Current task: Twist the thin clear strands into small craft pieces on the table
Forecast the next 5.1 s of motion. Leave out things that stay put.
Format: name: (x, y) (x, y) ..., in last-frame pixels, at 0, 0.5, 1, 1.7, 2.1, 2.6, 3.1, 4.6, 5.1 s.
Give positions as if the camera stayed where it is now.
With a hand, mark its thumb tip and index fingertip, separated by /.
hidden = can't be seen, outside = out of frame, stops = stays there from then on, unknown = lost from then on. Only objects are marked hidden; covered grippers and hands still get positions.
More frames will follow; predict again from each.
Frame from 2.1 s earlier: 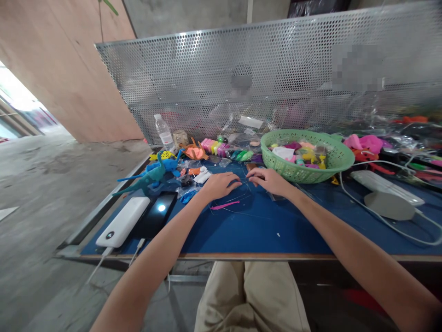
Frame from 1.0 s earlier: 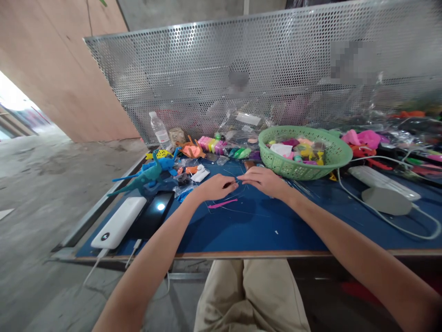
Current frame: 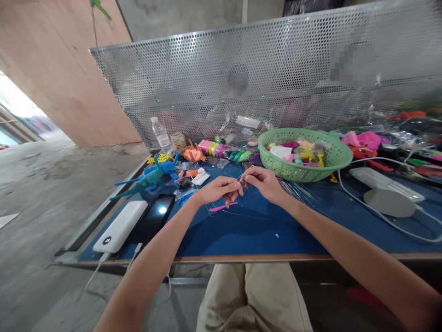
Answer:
left hand: (242, 185)/(240, 196) (243, 187)/(240, 198) (238, 185)/(233, 195) (239, 184)/(236, 184) (229, 175)/(231, 178) (231, 178)/(234, 176) (233, 178)/(236, 177) (235, 171)/(239, 171) (234, 170)/(238, 171)

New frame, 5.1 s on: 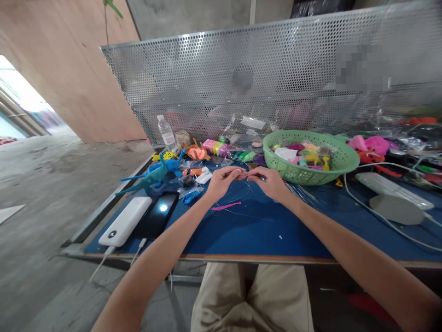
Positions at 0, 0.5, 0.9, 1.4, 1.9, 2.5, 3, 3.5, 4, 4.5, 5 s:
thin clear strand: (247, 177) (238, 177) (232, 185) (245, 181) (242, 176) (244, 177) (246, 176) (246, 177) (237, 173) (246, 177) (242, 182)
left hand: (240, 169)/(244, 171) (217, 155)/(221, 161) (231, 167)/(233, 171) (241, 179)/(242, 176) (229, 171)/(232, 172) (229, 175)/(237, 174) (237, 179)/(239, 168) (237, 176)/(238, 173) (220, 157)/(222, 162) (239, 171)/(239, 171) (235, 168)/(233, 172)
right hand: (249, 176)/(246, 177) (259, 163)/(253, 169) (242, 179)/(239, 186) (254, 164)/(253, 173) (256, 166)/(254, 164) (256, 169)/(254, 173) (256, 167)/(255, 172) (257, 165)/(256, 169) (253, 171)/(254, 176) (248, 173)/(244, 171) (245, 178)/(246, 184)

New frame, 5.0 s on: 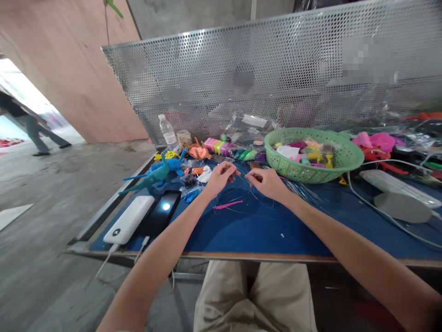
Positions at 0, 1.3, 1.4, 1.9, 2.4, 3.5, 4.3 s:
thin clear strand: (243, 181) (240, 179) (240, 179) (236, 173) (247, 180) (242, 170) (243, 182)
left hand: (237, 167)/(235, 171) (233, 167)/(232, 170) (233, 167)/(232, 170) (215, 160)/(214, 162) (240, 179)/(244, 173) (229, 180)/(231, 181) (238, 187)/(239, 180)
right hand: (247, 176)/(247, 182) (248, 175)/(249, 183) (248, 175)/(249, 183) (254, 171)/(251, 171) (252, 170)/(249, 173) (260, 166)/(257, 170) (251, 180)/(249, 182)

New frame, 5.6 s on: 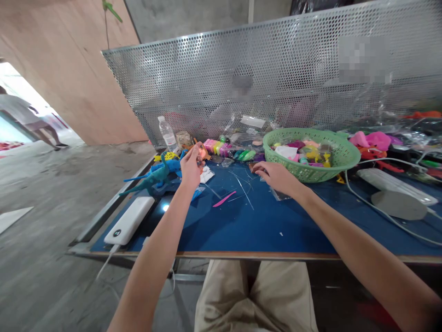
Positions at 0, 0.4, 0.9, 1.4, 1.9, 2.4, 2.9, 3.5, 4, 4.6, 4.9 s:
thin clear strand: (238, 183) (242, 178) (240, 178) (232, 182) (235, 190) (228, 188) (232, 185) (231, 175) (233, 181) (240, 190) (249, 199)
left hand: (197, 146)/(200, 144) (205, 149)/(209, 147) (213, 154)/(216, 148) (219, 161)/(222, 158) (218, 161)/(219, 160) (213, 157)/(213, 160) (212, 155)/(209, 158) (211, 153)/(211, 156) (216, 158)/(216, 160) (235, 169)/(231, 174) (251, 190)/(246, 195)
right hand: (257, 171)/(253, 173) (260, 166)/(256, 160) (264, 158)/(262, 149) (264, 125)/(261, 110) (255, 129)/(252, 123) (249, 190)/(252, 190) (254, 205)/(258, 207) (237, 161)/(238, 161) (247, 178)/(249, 178) (252, 179)/(255, 184) (266, 173)/(262, 172)

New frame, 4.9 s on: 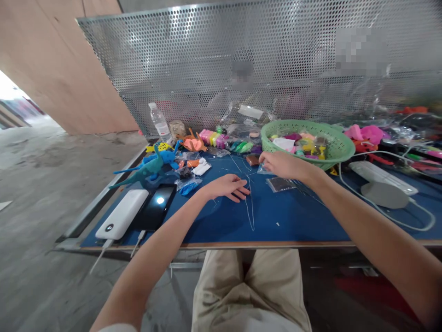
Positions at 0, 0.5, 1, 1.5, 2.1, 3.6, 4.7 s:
left hand: (250, 183)/(244, 187) (247, 180)/(250, 181) (242, 182)/(243, 185) (242, 181)/(241, 184) (241, 181)/(239, 183) (248, 180)/(246, 186) (227, 171)/(222, 180)
right hand: (265, 164)/(260, 164) (255, 174)/(253, 177) (252, 180)/(252, 184) (251, 180)/(251, 182) (252, 179)/(252, 182) (250, 179)/(250, 181) (261, 163)/(262, 164)

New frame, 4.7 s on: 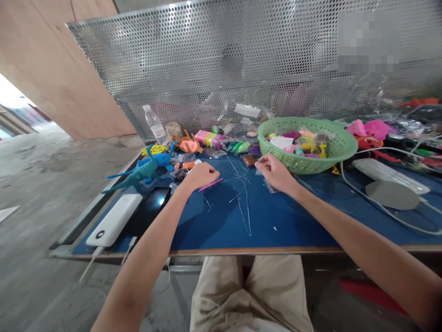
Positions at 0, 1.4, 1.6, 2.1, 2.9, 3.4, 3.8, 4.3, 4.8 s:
thin clear strand: (244, 189) (248, 196) (249, 181) (246, 176) (243, 176) (242, 179) (247, 171) (245, 173) (240, 172)
left hand: (221, 173)/(216, 183) (244, 193)/(235, 197) (241, 177)/(243, 178) (243, 175)/(243, 174) (242, 169)/(240, 170) (236, 163)/(234, 165) (244, 177)/(246, 176) (235, 173)/(236, 175) (218, 151)/(220, 155)
right hand: (256, 164)/(258, 165) (241, 182)/(248, 186) (252, 164)/(253, 169) (250, 167)/(247, 171) (249, 168)/(245, 169) (253, 165)/(250, 165) (258, 159)/(255, 161) (268, 151)/(264, 154) (253, 163)/(250, 166)

